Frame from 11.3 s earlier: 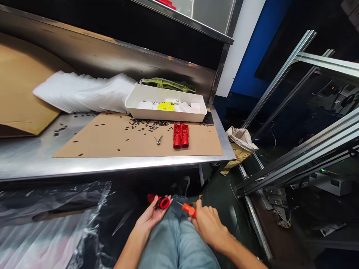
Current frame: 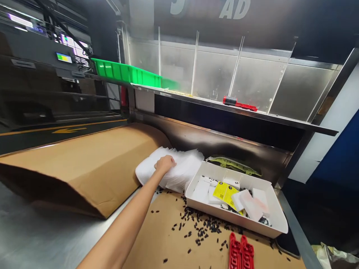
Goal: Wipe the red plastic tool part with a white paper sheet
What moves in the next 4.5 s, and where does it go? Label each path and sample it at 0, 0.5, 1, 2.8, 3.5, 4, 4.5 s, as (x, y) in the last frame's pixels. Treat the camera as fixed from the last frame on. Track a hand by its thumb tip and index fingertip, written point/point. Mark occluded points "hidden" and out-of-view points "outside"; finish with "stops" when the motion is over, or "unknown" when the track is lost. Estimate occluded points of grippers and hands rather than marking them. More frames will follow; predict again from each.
white paper-like sleeve: hidden (182, 183) outside hidden hidden hidden hidden
left hand: (179, 157)/(176, 157) (183, 191)/(186, 189) outside unknown

